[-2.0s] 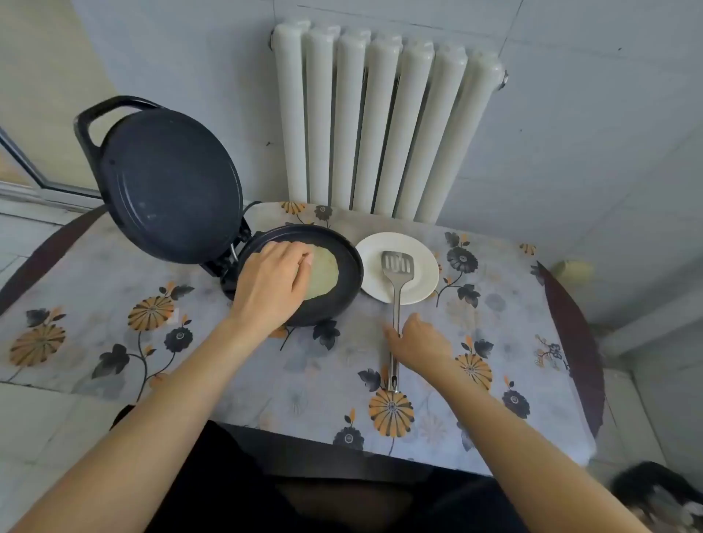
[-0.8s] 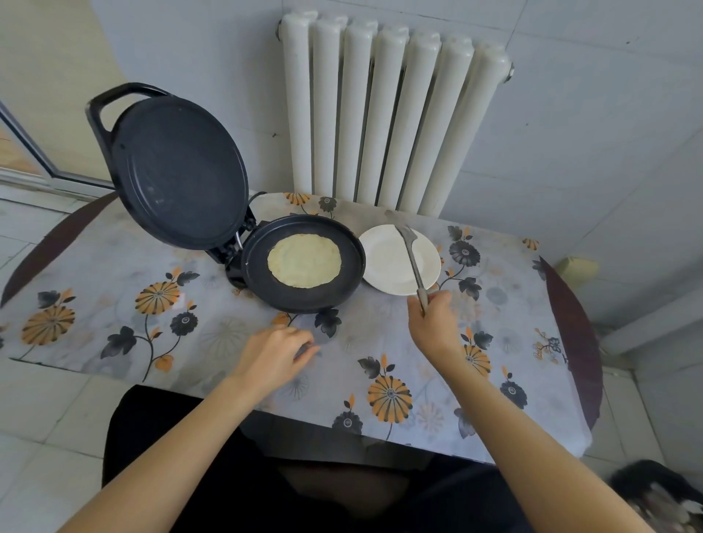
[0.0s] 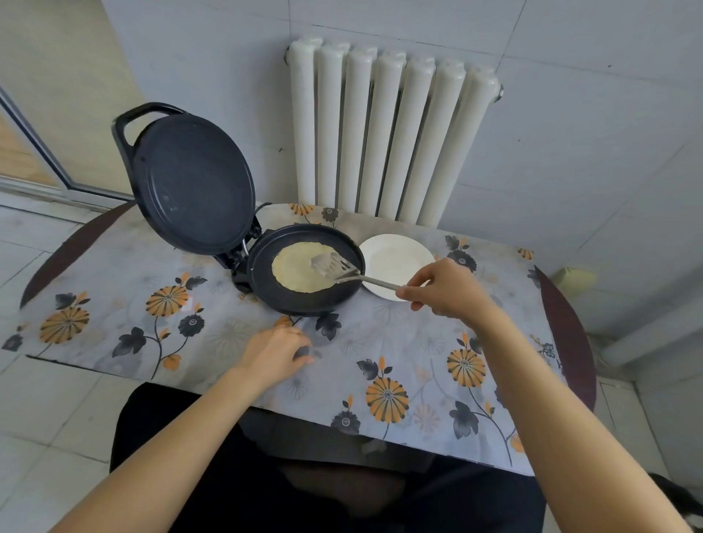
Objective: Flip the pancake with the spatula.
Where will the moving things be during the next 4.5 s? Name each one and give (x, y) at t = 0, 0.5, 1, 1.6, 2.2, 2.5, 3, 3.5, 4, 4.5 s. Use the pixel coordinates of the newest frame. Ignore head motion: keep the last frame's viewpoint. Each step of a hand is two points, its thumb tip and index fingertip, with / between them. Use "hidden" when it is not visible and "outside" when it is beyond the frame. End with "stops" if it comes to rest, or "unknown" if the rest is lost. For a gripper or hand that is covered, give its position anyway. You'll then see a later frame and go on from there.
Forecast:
slotted metal spatula: (365, 278) (380, 296) (382, 296) (371, 296) (352, 302) (340, 290) (338, 283) (360, 256) (339, 267) (340, 285)
pale yellow pancake: (304, 267) (304, 267) (304, 267) (304, 267) (307, 267) (305, 260) (305, 257) (339, 214) (291, 256) (291, 256)
right hand: (397, 286)/(407, 296) (416, 301)/(423, 301) (424, 292)/(427, 299) (406, 307)/(408, 308) (376, 334)/(370, 337) (362, 326)/(355, 328) (362, 321)/(356, 319) (379, 297)/(368, 300) (365, 305)/(358, 313) (370, 305)/(369, 296)

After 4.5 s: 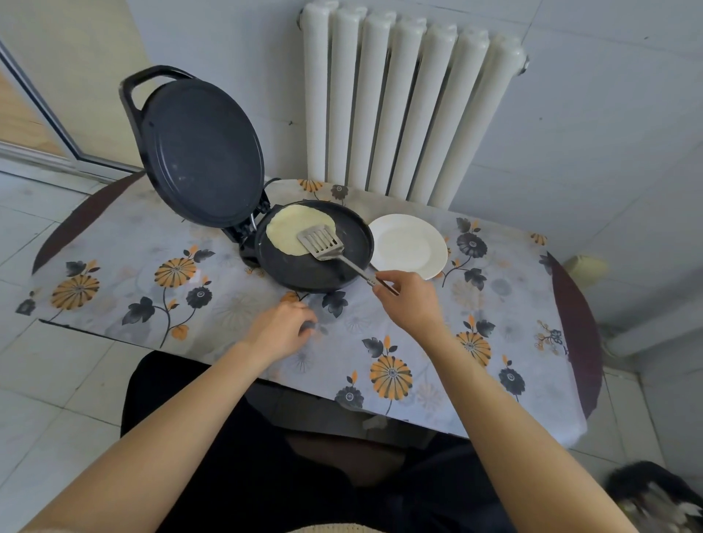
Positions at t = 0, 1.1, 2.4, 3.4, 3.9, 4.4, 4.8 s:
slotted metal spatula: (348, 262) (366, 271) (365, 272) (372, 264) (376, 260) (391, 263) (415, 258)
pale yellow pancake: (300, 230) (300, 230) (314, 239) stops
right hand: (378, 283)/(377, 274) (404, 284)/(399, 278) (403, 298)/(399, 287) (423, 283)/(423, 277) (421, 259)/(430, 258) (449, 245)/(458, 248) (475, 245)/(480, 246)

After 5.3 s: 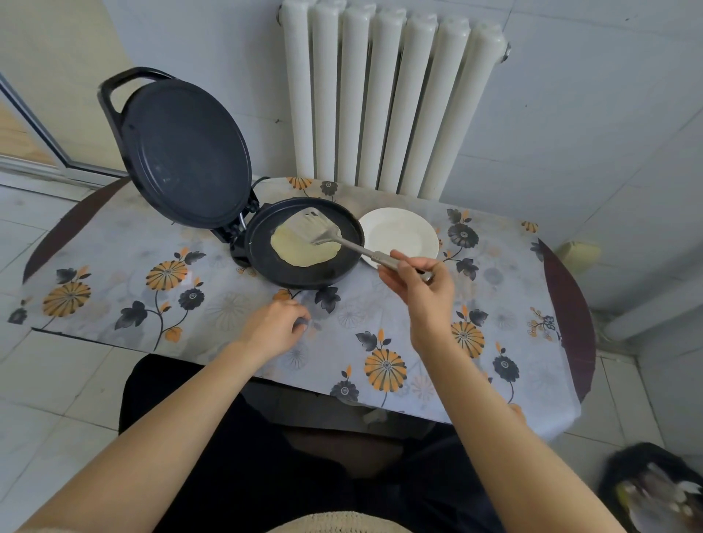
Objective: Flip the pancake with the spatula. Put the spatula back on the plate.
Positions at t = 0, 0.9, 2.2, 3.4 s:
slotted metal spatula: (347, 244) (345, 266) (407, 259) (397, 267)
right hand: (401, 266)/(410, 264) (379, 290)/(371, 305) (417, 308)/(425, 294) (402, 310)/(416, 304)

